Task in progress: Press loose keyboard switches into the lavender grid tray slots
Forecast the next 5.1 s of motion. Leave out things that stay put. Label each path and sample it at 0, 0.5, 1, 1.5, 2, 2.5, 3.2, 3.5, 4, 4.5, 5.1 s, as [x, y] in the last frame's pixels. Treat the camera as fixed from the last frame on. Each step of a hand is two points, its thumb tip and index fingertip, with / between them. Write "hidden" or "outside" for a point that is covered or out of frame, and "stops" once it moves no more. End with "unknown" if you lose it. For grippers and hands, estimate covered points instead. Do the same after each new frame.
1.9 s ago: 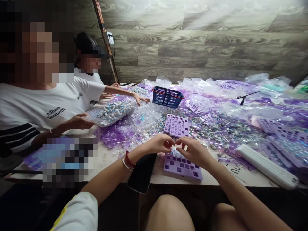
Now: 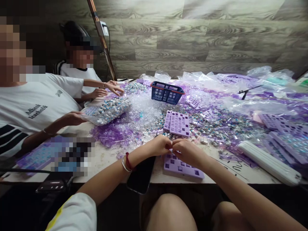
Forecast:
small keyboard switch: hidden hidden hidden hidden [196, 132] [170, 146] [166, 151] [166, 149] [165, 148] [168, 143] [168, 148]
left hand: [169, 152]/[169, 153] [170, 153]/[170, 153] [160, 131]/[160, 132] [152, 132]/[153, 128] [146, 132]/[154, 131] [152, 124]/[155, 124] [150, 127]/[158, 125] [150, 126]/[158, 125] [159, 131]/[161, 129] [170, 147]/[168, 145] [166, 152]/[166, 150]
right hand: [177, 150]/[174, 157] [175, 152]/[173, 157] [203, 138]/[200, 136] [196, 134]/[194, 134] [196, 132]/[196, 131] [173, 148]/[170, 145] [168, 151]/[165, 152] [169, 149]/[165, 151] [170, 149]/[165, 148] [170, 147]/[169, 145] [172, 151]/[169, 150]

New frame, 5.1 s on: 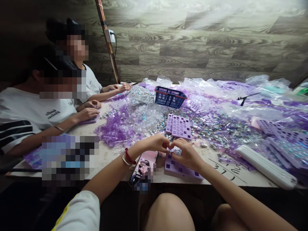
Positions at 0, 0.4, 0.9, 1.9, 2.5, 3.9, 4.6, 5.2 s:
right hand: [174, 152]/[171, 151] [174, 153]/[171, 151] [170, 152]/[170, 155] [165, 151]/[166, 152] [201, 147]/[197, 148] [191, 159]/[189, 160] [193, 160]/[190, 156] [192, 161]/[189, 159]

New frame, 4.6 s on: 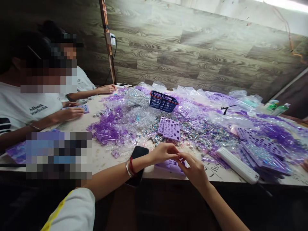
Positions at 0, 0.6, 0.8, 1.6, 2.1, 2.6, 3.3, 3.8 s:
small keyboard switch: hidden hidden hidden hidden [177, 146] [179, 156] stops
left hand: [180, 158]/[178, 155] [177, 160]/[178, 158] [178, 161]/[178, 159] [141, 125]/[146, 124] unknown
right hand: [180, 158]/[177, 154] [179, 160]/[176, 157] [180, 160]/[176, 158] [173, 126]/[172, 116] [180, 149]/[178, 144] [179, 158]/[182, 157] [181, 161]/[178, 158] [180, 160]/[176, 162]

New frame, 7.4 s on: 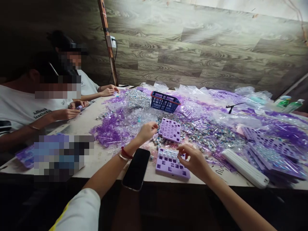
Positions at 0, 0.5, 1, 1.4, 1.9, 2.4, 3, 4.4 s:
small keyboard switch: [179, 152] [175, 160] [174, 160] [173, 159] [173, 159] [172, 151] [175, 159] [175, 157]
left hand: [156, 132]/[160, 133] [143, 131]/[146, 131] [142, 127]/[146, 127] [144, 128]/[150, 127] [150, 130]/[154, 129] [173, 154]/[176, 149] [170, 159]/[176, 158] [176, 161]/[175, 164]
right hand: [180, 154]/[177, 153] [176, 162]/[173, 165] [177, 160]/[173, 162] [177, 161]/[173, 163] [176, 160]/[173, 163] [174, 154]/[170, 151] [180, 161]/[178, 159] [177, 161]/[175, 167]

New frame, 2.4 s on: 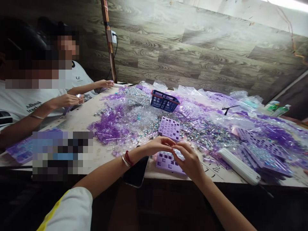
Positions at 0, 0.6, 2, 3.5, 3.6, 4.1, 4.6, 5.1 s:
small keyboard switch: [173, 148] [176, 156] [174, 154] hidden hidden hidden hidden hidden
small keyboard switch: hidden hidden hidden [160, 140] [162, 139] [170, 155] stops
left hand: [174, 151]/[177, 147] [170, 156]/[176, 155] [176, 159]/[175, 161] [144, 128]/[149, 125] [145, 128]/[149, 125] [146, 126]/[153, 126] [149, 125]/[153, 121] [150, 124]/[151, 118]
right hand: [175, 151]/[171, 148] [180, 158]/[178, 156] [177, 158]/[175, 164] [164, 141]/[160, 141] [166, 141]/[162, 141] [174, 159]/[168, 158] [172, 156]/[168, 156] [172, 155]/[166, 158]

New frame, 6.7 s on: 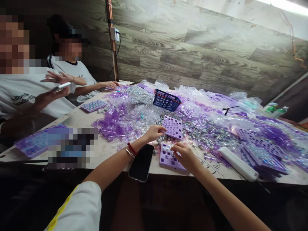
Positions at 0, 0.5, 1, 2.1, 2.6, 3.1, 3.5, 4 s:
left hand: [164, 134]/[167, 131] [163, 134]/[166, 132] [163, 135]/[167, 132] [165, 139]/[169, 135] [165, 138]/[169, 134] [165, 139]/[169, 135] [175, 148]/[178, 142] [177, 155]/[181, 147]
right hand: [176, 151]/[170, 152] [176, 151]/[170, 152] [175, 152]/[169, 152] [174, 153]/[172, 154] [175, 152]/[173, 154] [174, 153]/[173, 154] [177, 149]/[175, 146] [176, 152]/[175, 151]

